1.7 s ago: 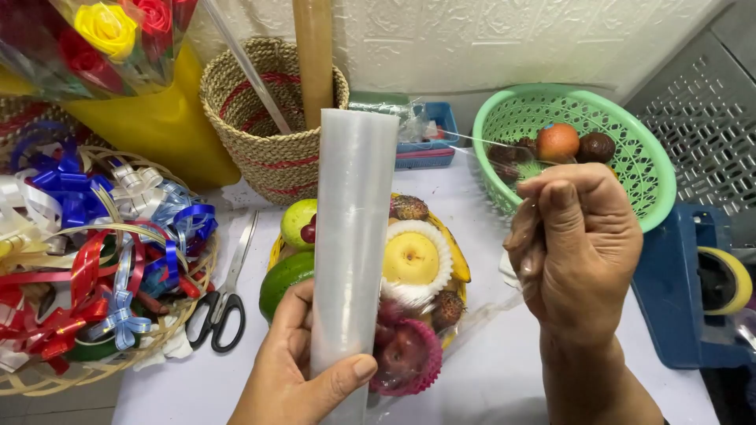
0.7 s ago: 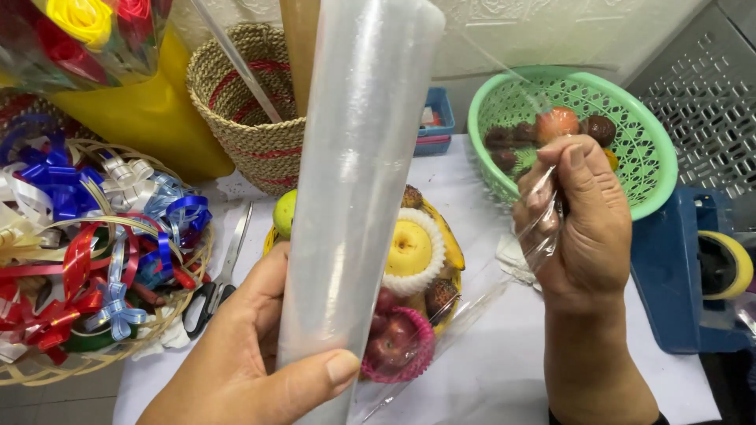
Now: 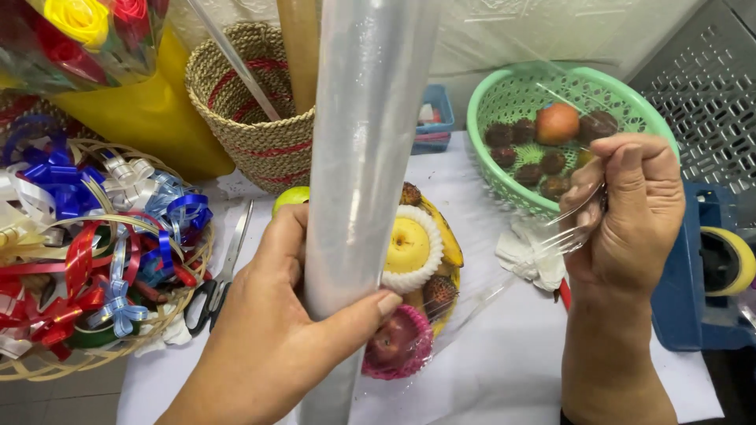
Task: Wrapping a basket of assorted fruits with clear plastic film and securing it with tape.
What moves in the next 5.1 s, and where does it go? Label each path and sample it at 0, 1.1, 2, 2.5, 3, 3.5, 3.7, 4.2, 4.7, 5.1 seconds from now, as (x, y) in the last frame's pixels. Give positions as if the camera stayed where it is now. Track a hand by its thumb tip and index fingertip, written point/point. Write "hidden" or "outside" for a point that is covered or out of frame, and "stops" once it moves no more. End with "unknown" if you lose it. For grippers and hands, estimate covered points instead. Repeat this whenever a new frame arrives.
roll of clear plastic film: (354, 213) (395, 209) (335, 229) (304, 238) (313, 235) (302, 236) (304, 235) (306, 237) (296, 239) (288, 239)
left hand: (391, 303)/(353, 222) (403, 215)/(408, 188) (366, 225)/(366, 216) (332, 260)/(325, 230) (339, 245)/(335, 223) (323, 231)/(318, 217) (327, 231)/(323, 215) (330, 243)/(317, 222) (301, 249)/(305, 221) (304, 256)/(287, 216)
right hand: (632, 144)/(603, 153) (530, 212)/(502, 227) (524, 191)/(498, 193) (496, 204)/(479, 210) (453, 221)/(452, 227) (472, 214)/(463, 219) (463, 231)/(461, 223) (453, 242)/(455, 241) (452, 243)/(444, 236) (472, 239)/(449, 227)

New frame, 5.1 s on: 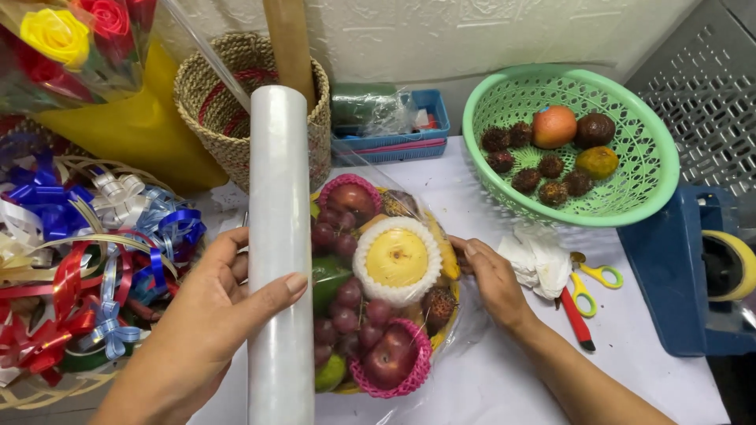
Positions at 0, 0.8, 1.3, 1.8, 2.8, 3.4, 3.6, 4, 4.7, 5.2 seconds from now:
roll of clear plastic film: (280, 260) (245, 259) (217, 270) (189, 284) (175, 315) (180, 328) (189, 324) (199, 322) (235, 325) (236, 322)
left hand: (297, 278)/(279, 235) (277, 281)/(267, 247) (233, 282)/(248, 271) (216, 286)/(224, 259) (199, 311)/(202, 276) (196, 309)/(210, 299) (205, 311)/(196, 294) (213, 302)/(201, 287) (246, 308)/(220, 295) (246, 316)/(208, 273)
right hand: (470, 249)/(446, 237) (457, 277)/(442, 238) stops

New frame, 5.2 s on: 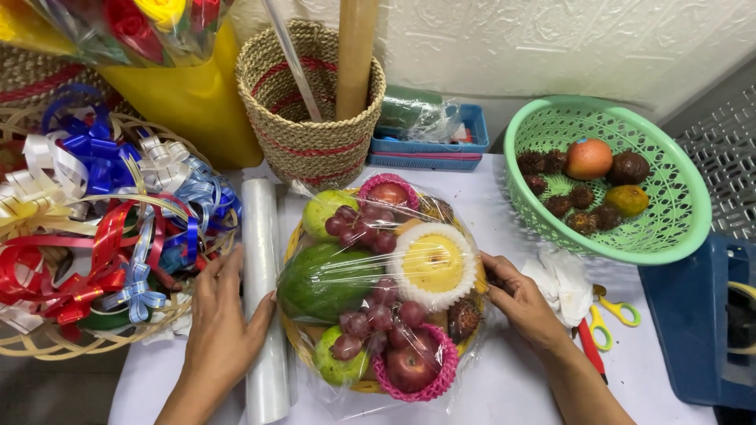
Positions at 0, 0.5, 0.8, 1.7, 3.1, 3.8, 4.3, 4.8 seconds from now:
roll of clear plastic film: (263, 300) (280, 297) stops
yellow basket of assorted fruit: (382, 288) (382, 288) (384, 289) (398, 286) stops
left hand: (269, 296)/(237, 247) (274, 309)/(277, 274) (273, 307)/(281, 275) (286, 309)/(293, 275) (289, 325)/(273, 268) outside/(561, 417) (560, 362)/(534, 318) (547, 339)/(503, 287)
right hand: (481, 287)/(471, 251) (483, 286)/(473, 253) (483, 287)/(473, 251) (491, 280)/(483, 248) (514, 258)/(483, 251) (514, 265)/(493, 252) (497, 281)/(491, 245) (505, 251)/(486, 237)

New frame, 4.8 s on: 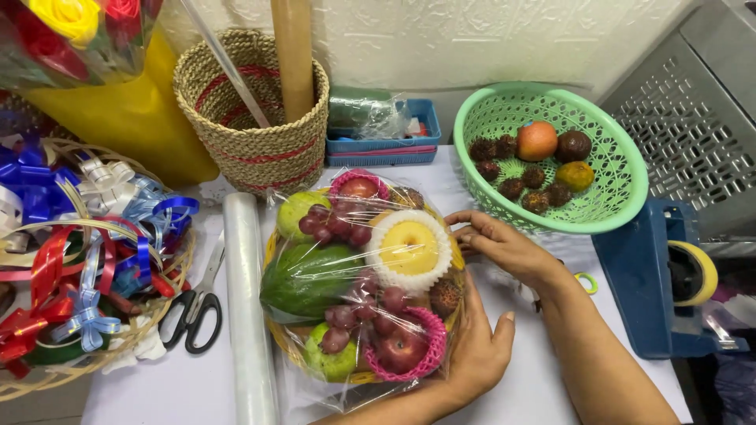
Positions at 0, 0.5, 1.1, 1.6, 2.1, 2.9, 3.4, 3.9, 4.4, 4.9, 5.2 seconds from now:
strip of clear tape: hidden hidden hidden hidden hidden hidden hidden hidden (704, 314) (712, 304) (723, 343)
right hand: (460, 237)/(443, 226) (483, 249)/(466, 233) (453, 178)/(422, 182) (435, 169)/(397, 181) (456, 172)/(414, 181) (445, 172)/(411, 185) (465, 176)/(450, 154) outside (722, 311)/(703, 324) (723, 311)/(716, 320) (738, 325)/(739, 334)

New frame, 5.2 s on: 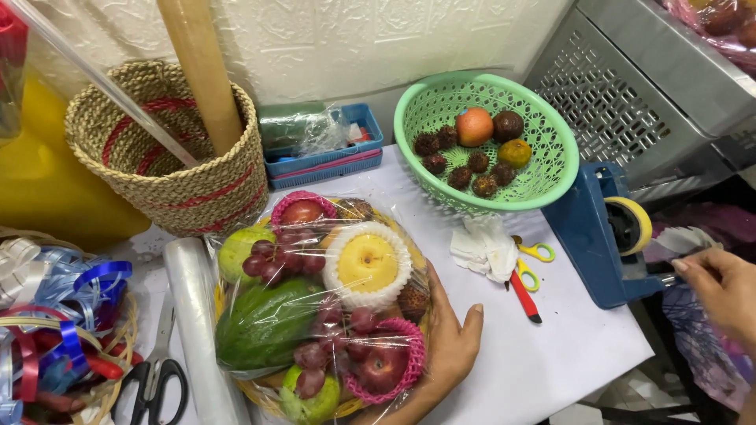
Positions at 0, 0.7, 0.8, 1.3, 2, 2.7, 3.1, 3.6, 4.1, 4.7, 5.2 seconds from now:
strip of clear tape: (667, 280) (659, 269) stops
right hand: (676, 261)/(678, 269) (670, 285)/(661, 293) (670, 285)/(663, 292) (667, 286)/(662, 290) (665, 286)/(659, 291) (664, 288)/(656, 292) (662, 288)/(660, 290) (661, 289)/(656, 298) (661, 287)/(655, 292) (661, 284)/(661, 295) (661, 291)/(660, 298)

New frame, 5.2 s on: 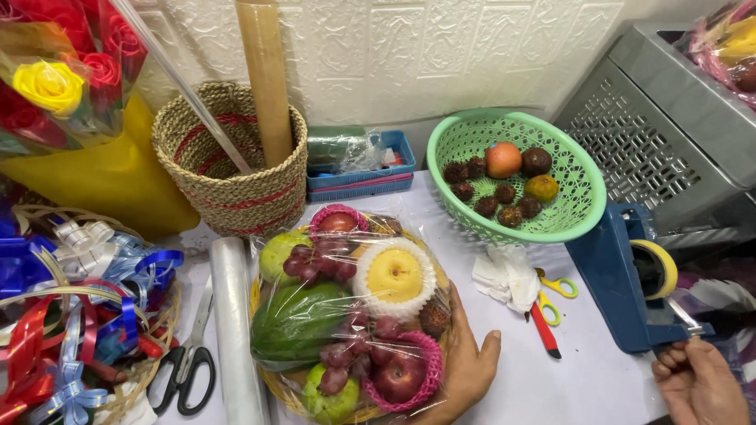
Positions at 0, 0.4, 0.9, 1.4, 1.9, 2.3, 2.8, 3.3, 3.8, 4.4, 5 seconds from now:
strip of clear tape: (686, 319) (650, 359) (510, 258) (455, 265) (451, 266) (444, 265) (436, 258) (439, 261) (444, 272) (445, 270) hidden
left hand: (496, 331)/(447, 284) (496, 334)/(448, 284) (497, 334)/(452, 285) (496, 335)/(461, 292) (498, 335)/(460, 289) (496, 336)/(458, 291) (497, 334)/(457, 286) stops
right hand: (691, 342)/(689, 349) (678, 355)/(659, 355) (520, 286)/(512, 268) (459, 266)/(457, 255) (458, 267)/(451, 268) (450, 274)/(444, 259) (439, 269)/(426, 249) (440, 272)/(444, 260) (451, 277)/(437, 278) (454, 271)/(428, 270) (472, 251)/(429, 271)

